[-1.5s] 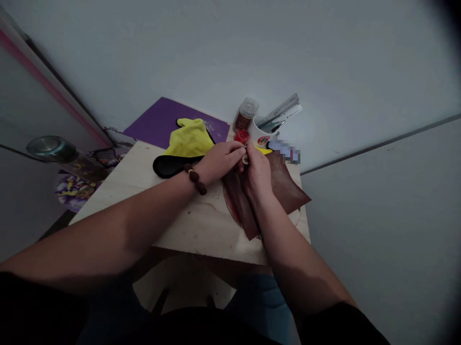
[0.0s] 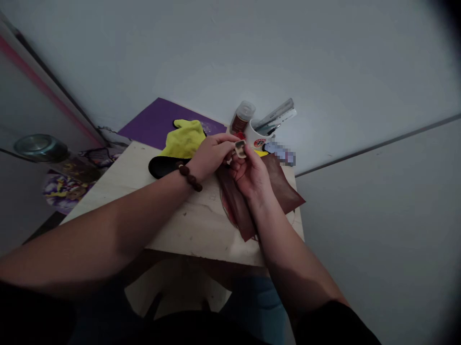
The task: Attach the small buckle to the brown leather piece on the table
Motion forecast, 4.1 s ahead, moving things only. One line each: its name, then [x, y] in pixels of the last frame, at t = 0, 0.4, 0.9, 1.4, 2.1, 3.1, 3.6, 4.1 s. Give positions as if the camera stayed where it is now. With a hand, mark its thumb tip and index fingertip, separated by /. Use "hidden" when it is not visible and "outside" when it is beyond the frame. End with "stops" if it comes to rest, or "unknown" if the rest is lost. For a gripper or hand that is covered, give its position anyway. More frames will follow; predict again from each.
small metal buckle: [241, 149] [241, 151] [291, 150] [313, 210] [314, 222] hidden hidden hidden
brown leather piece: [269, 187] [269, 187] [269, 187] [269, 187] [269, 187] [269, 187] [265, 199] hidden
left hand: [235, 147]/[242, 146] [237, 148]/[242, 147] [238, 150]/[243, 149] [252, 183]/[255, 177] [256, 225]/[250, 212] [194, 186]/[193, 196] [196, 190]/[194, 199] [196, 190]/[195, 200]
right hand: [244, 142]/[239, 149] [246, 138]/[238, 149] [299, 145]/[289, 145] [322, 206]/[314, 201] [315, 211]/[312, 212] [307, 195]/[306, 193] [293, 184]/[290, 184] unknown

